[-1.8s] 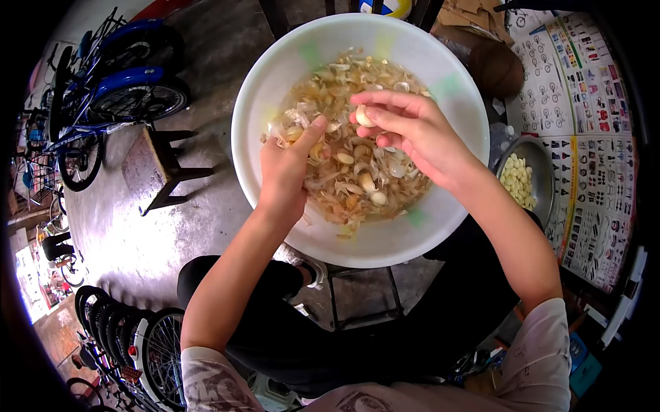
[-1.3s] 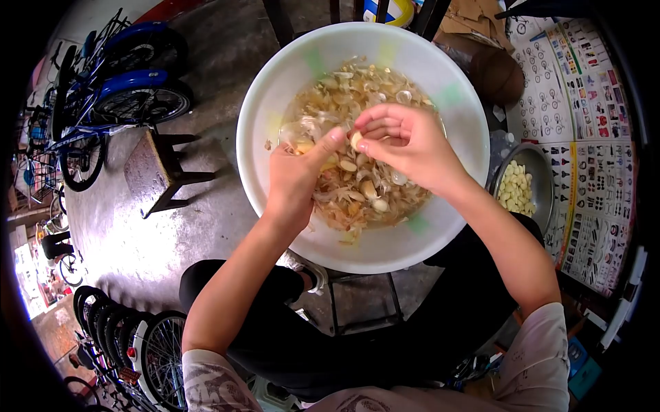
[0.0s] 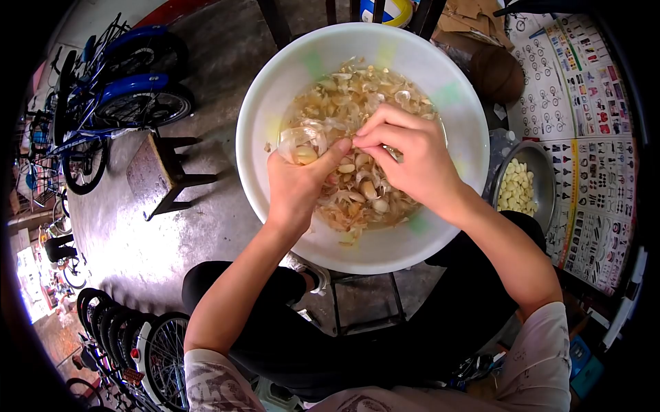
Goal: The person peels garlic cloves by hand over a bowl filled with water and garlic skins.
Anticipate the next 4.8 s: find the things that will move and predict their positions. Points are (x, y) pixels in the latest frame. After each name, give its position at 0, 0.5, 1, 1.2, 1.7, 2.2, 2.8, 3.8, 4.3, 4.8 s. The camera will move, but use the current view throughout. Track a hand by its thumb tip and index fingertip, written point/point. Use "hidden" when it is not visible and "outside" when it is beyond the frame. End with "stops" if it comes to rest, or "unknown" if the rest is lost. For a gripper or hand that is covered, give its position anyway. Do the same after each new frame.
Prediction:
pale garlic clove: (353, 142) (352, 144) (352, 143) (353, 142) (353, 140) (357, 136) (362, 119) (363, 123) (357, 131) (349, 138)
handful of garlic cloves and skins: (305, 145) (305, 147) (308, 148) (306, 147) (296, 142) (294, 143) (286, 139) (289, 138) (300, 142) (303, 143)
left hand: (345, 141)/(338, 135) (343, 141)/(333, 139) (347, 146)/(336, 140) (342, 143)/(330, 137) (335, 140)/(329, 128) (334, 141)/(328, 132) (311, 125)/(315, 127) (325, 132)/(318, 123) (345, 140)/(338, 130) (352, 147)/(341, 138)
right hand: (366, 148)/(362, 144) (365, 149)/(366, 144) (369, 152)/(366, 148) (366, 149)/(359, 142) (365, 142)/(361, 134) (351, 150)/(342, 138) (367, 124)/(362, 102) (366, 133)/(356, 112) (363, 133)/(357, 121) (362, 143)/(362, 135)

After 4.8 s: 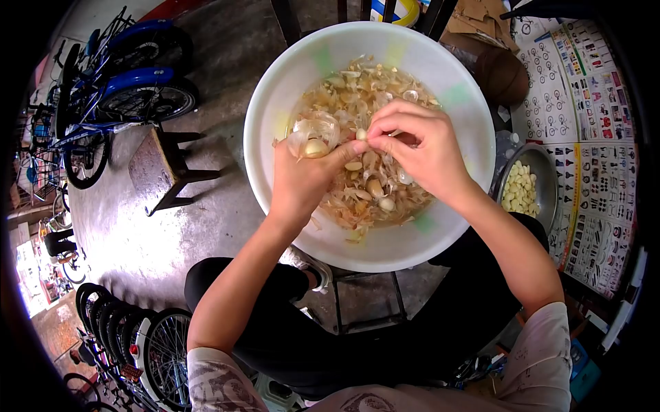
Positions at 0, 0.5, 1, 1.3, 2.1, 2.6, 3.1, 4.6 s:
pale garlic clove: (361, 135) (350, 130) (357, 136) (351, 135) (343, 148) (344, 146) hidden (373, 138)
handful of garlic cloves and skins: (313, 139) (301, 136) (307, 139) (309, 146) (306, 164) (303, 162) (303, 166) (307, 146)
left hand: (363, 144)/(352, 136) (342, 126)/(341, 126) (347, 132)/(345, 125) (349, 137)/(344, 131) (342, 151)/(341, 150) (339, 146)/(343, 150) (340, 151)/(342, 147) (348, 143)/(341, 131)
right hand: (373, 140)/(374, 132) (376, 134)/(372, 123) (370, 142)/(364, 128) (368, 147)/(362, 136) (361, 156)/(357, 145) (364, 150)/(359, 146) (360, 157)/(357, 150) (375, 142)/(363, 134)

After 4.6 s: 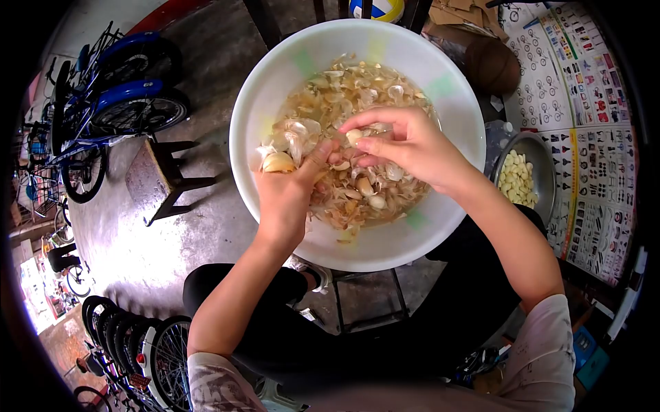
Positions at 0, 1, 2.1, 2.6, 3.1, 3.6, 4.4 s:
pale garlic clove: (354, 137) (358, 140) (355, 138) (368, 141) hidden hidden hidden
handful of garlic cloves and skins: (288, 150) (292, 148) (299, 152) (290, 148) (305, 145) (304, 138) (307, 132)
left hand: (328, 144)/(322, 133) (332, 142)/(324, 134) (343, 152)/(333, 143) (333, 145)/(322, 138) (337, 156)/(322, 148) (347, 149)/(335, 144) (324, 121)/(337, 136)
right hand: (355, 141)/(343, 134) (364, 140)/(357, 141) (362, 134)/(353, 136) (373, 137)/(369, 140) (386, 156)/(393, 150) (406, 183)/(395, 179) (385, 178)/(379, 175)

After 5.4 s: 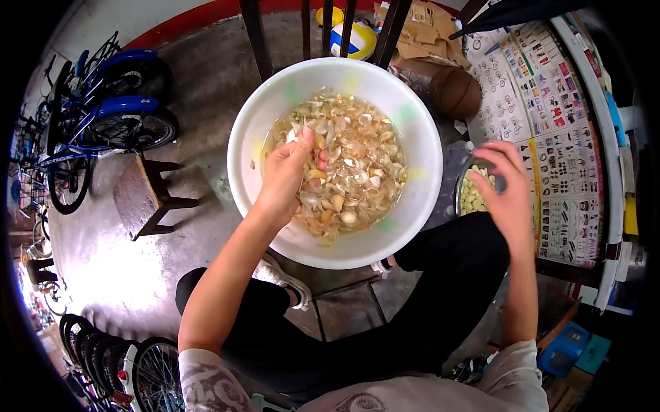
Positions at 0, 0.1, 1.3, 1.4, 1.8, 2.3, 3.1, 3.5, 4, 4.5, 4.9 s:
handful of garlic cloves and skins: (306, 150) (313, 156) (306, 174) (306, 175) (312, 179) (311, 174) (314, 171) (314, 173) (307, 168) (301, 169) (297, 165)
left hand: (307, 126)/(321, 152) (310, 131)/(329, 159) (322, 158)/(334, 178) (320, 155)/(332, 182) (328, 166)/(339, 184) (336, 175)/(335, 188) (334, 171)/(331, 181) (333, 173)/(334, 189) (326, 166)/(331, 174) (335, 177)/(326, 168) (329, 172)/(322, 159)
right hand: (476, 174)/(480, 153) (401, 172)/(400, 152) (340, 168)/(335, 163) (339, 169)/(335, 164) (344, 164)/(339, 153) (348, 172)/(345, 159) (353, 172)/(352, 164) (384, 130)/(378, 122) (354, 150)/(348, 138) (342, 165)/(340, 156) (347, 164)/(348, 159)

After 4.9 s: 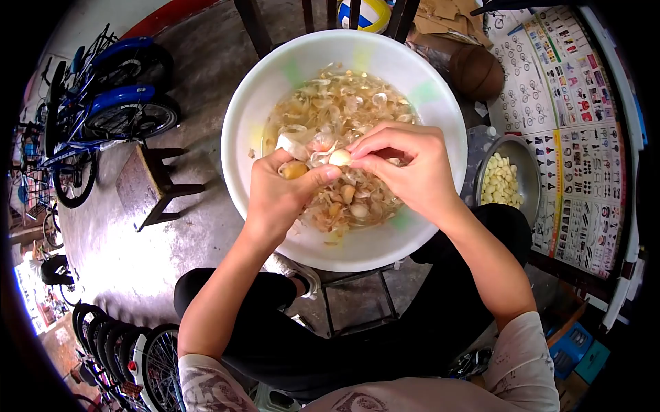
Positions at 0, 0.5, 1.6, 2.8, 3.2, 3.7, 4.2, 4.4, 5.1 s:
plump garlic clove: (340, 159) (336, 158) (323, 152) (331, 150) (338, 154) (343, 161) (334, 152) (330, 146) (368, 159)
left hand: (335, 167)/(327, 150) (339, 172)/(330, 148) (325, 158)/(328, 145) (328, 149)/(325, 130) (338, 158)/(332, 139) (346, 177)/(337, 150) (334, 162)/(330, 143) (326, 153)/(325, 136) (318, 142)/(321, 138)
right hand: (355, 159)/(357, 153) (351, 166)/(356, 158) (358, 186)/(355, 166) (351, 161)/(349, 158) (351, 170)/(352, 165) (357, 177)/(358, 178) (401, 152)/(401, 142) (397, 151)/(392, 128) (364, 156)/(356, 160)

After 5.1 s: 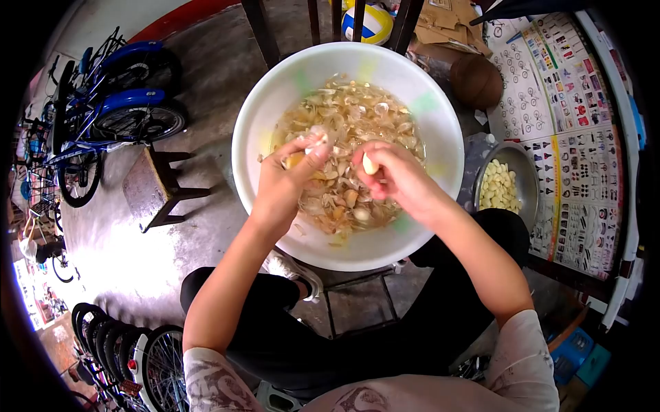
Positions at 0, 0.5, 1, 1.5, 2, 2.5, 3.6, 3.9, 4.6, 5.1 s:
handful of garlic cloves and skins: (306, 154) (305, 157) (316, 157) (317, 169) (316, 168) (306, 163) (315, 164) (314, 165) stops
small yellowish garlic clove: hidden hidden hidden (355, 157) (347, 162) (342, 163) (347, 160) (346, 160) (347, 167) (341, 160)
left hand: (324, 148)/(326, 144) (295, 130)/(312, 128) (328, 153)/(334, 140) (322, 148)/(327, 155) (342, 169)/(331, 158) (332, 161)/(326, 159) (339, 161)/(336, 154) (342, 169)/(336, 158) (348, 175)/(339, 166) (338, 165)/(335, 158)
right hand: (366, 161)/(359, 165) (511, 187)/(519, 160) (335, 170)/(336, 167) (359, 163)/(359, 154) (348, 169)/(348, 159) (358, 160)/(357, 157) (357, 160)/(352, 150) (354, 159)/(356, 150) (360, 165)/(364, 162) (351, 165)/(356, 160)

